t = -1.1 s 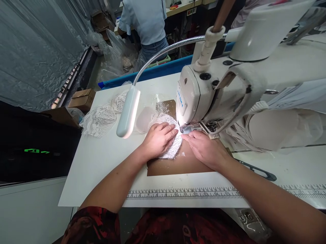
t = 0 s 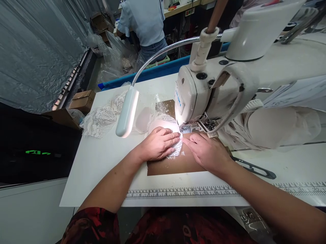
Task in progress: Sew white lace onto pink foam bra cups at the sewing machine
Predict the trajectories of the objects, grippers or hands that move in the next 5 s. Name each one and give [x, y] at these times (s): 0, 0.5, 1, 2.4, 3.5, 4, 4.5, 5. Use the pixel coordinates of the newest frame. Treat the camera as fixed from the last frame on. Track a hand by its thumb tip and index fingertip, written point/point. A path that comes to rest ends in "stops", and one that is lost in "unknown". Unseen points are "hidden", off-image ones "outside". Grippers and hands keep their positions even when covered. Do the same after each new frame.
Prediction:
pink foam bra cup with white lace: [167, 136] [166, 135] [165, 133] [164, 132] [163, 128] [160, 125] [167, 141] [168, 141]
left hand: [175, 150]/[181, 139] [175, 148]/[179, 137] [171, 147]/[179, 142] [170, 148]/[181, 148] [175, 142]/[181, 136] [172, 138]/[179, 131] [177, 147]/[176, 138] [181, 148]/[182, 137]
right hand: [192, 144]/[183, 140] [193, 142]/[184, 137] [193, 148]/[181, 145] [194, 150]/[181, 148] [194, 143]/[185, 141] [195, 141]/[183, 137] [195, 144]/[185, 139] [190, 152]/[187, 151]

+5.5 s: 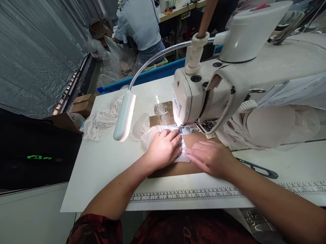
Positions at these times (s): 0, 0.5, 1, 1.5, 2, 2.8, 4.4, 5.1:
pink foam bra cup with white lace: [167, 143] [165, 138] [161, 133] [156, 126] [151, 129] [169, 163] [177, 179] [181, 187]
black thread snips: [258, 169] [258, 169] [258, 169] [258, 169] [251, 169] [239, 168] [191, 157] [190, 161]
left hand: [182, 148]/[182, 136] [180, 147]/[182, 137] [173, 142]/[178, 134] [170, 137]/[173, 128] [162, 135]/[166, 133] [169, 153]/[168, 141] [164, 162]/[171, 149] [175, 170]/[174, 161]
right hand: [189, 153]/[188, 154] [190, 150]/[186, 148] [191, 148]/[184, 143] [188, 145]/[181, 139] [200, 156]/[192, 148] [244, 175]/[228, 164] [182, 161]/[184, 161] [181, 166]/[182, 167]

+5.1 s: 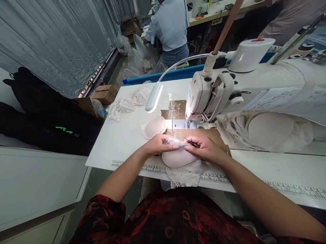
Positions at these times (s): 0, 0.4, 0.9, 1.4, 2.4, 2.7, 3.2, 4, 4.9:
pink foam bra cup with white lace: [181, 161] [181, 160] [181, 163] [183, 164] [199, 164] [200, 162] [199, 163] [202, 167] [202, 167]
pink foam bra cup with white lace: [154, 127] [154, 127] [154, 127] [155, 134] [166, 152] [166, 151] [168, 151] stops
black thread snips: [192, 143] [188, 140] [187, 141] [183, 161] [187, 132] [186, 135] [186, 134] [186, 136] [183, 138]
left hand: [179, 147]/[179, 144] [184, 144]/[185, 143] [185, 146]/[183, 152] [162, 128]/[162, 121] [179, 140]/[176, 141] [180, 140]/[180, 141] [181, 140]/[181, 143] [174, 140]/[176, 135] [181, 140]/[180, 143]
right hand: [185, 146]/[185, 149] [187, 142]/[183, 140] [185, 141]/[184, 143] [190, 159]/[185, 162] [183, 133]/[178, 131] [185, 138]/[180, 136] [181, 137]/[180, 136] [179, 137]/[180, 142] [181, 139]/[179, 140]

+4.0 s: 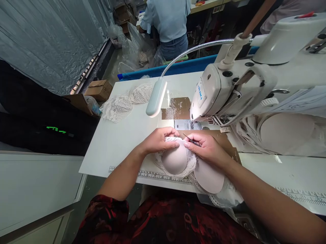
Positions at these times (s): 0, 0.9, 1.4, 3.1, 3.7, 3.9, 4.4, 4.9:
pink foam bra cup with white lace: [212, 178] [212, 178] [213, 179] [212, 177] [130, 93] [136, 98] stops
pink foam bra cup with white lace: [175, 159] [175, 161] [175, 164] [170, 164] [99, 94] [110, 105] [113, 107] [113, 107]
black thread snips: [193, 141] [189, 142] [187, 142] [230, 167] [130, 99] [146, 117] [227, 172] [252, 184]
left hand: [178, 144]/[179, 138] [186, 146]/[184, 147] [187, 148]/[179, 152] [166, 154]/[166, 152] [98, 101]/[99, 95] [121, 113]/[117, 103] [171, 142]/[172, 131] [262, 140]/[291, 129]
right hand: [184, 142]/[185, 146] [187, 144]/[183, 144] [185, 143]/[185, 145] [219, 166]/[222, 167] [139, 106]/[131, 99] [151, 118]/[144, 113] [228, 170]/[212, 161] [237, 177]/[225, 165]

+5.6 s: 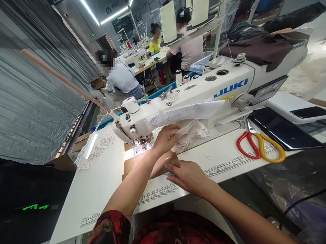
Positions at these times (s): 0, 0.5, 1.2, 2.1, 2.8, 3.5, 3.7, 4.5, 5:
black thread snips: [172, 174] [176, 170] [182, 165] stops
pink foam bra cup with white lace: hidden [171, 173] [135, 183] [102, 189] [97, 186] stops
pink foam bra cup with white lace: [188, 132] [177, 178] [141, 179] [145, 187] [147, 182] [143, 215] [141, 194] [136, 190] [138, 186]
left hand: [180, 135]/[183, 136] [147, 170]/[147, 166] [119, 182]/[128, 187] [90, 178]/[88, 177] [129, 193]/[128, 194] [129, 218]/[133, 186] [125, 204]/[133, 194] [126, 199]/[130, 191] [126, 203]/[128, 191]

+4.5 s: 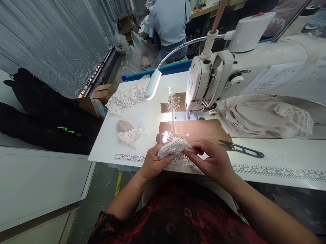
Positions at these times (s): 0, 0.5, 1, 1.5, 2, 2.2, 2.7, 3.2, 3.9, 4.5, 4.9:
pink foam bra cup with white lace: [176, 152] [180, 150] [176, 145] [175, 163] [179, 165] [179, 166] [185, 163] [164, 114] [180, 132] [177, 123] [176, 121]
left hand: [174, 157]/[174, 151] [174, 161]/[172, 150] [183, 162]/[183, 149] [174, 172]/[172, 142] [178, 162]/[179, 156] [178, 158]/[181, 158] [188, 155]/[183, 157] [170, 117]/[166, 124] [189, 127]/[192, 125] [187, 121]/[190, 120] [185, 120]/[190, 116]
right hand: [186, 151]/[189, 151] [187, 148]/[187, 151] [185, 147]/[185, 150] [181, 163]/[182, 162] [180, 155]/[184, 161] [180, 154]/[182, 157] [186, 151]/[190, 155] [209, 130]/[205, 131] [200, 131]/[193, 133] [199, 127]/[190, 124] [199, 128]/[190, 125]

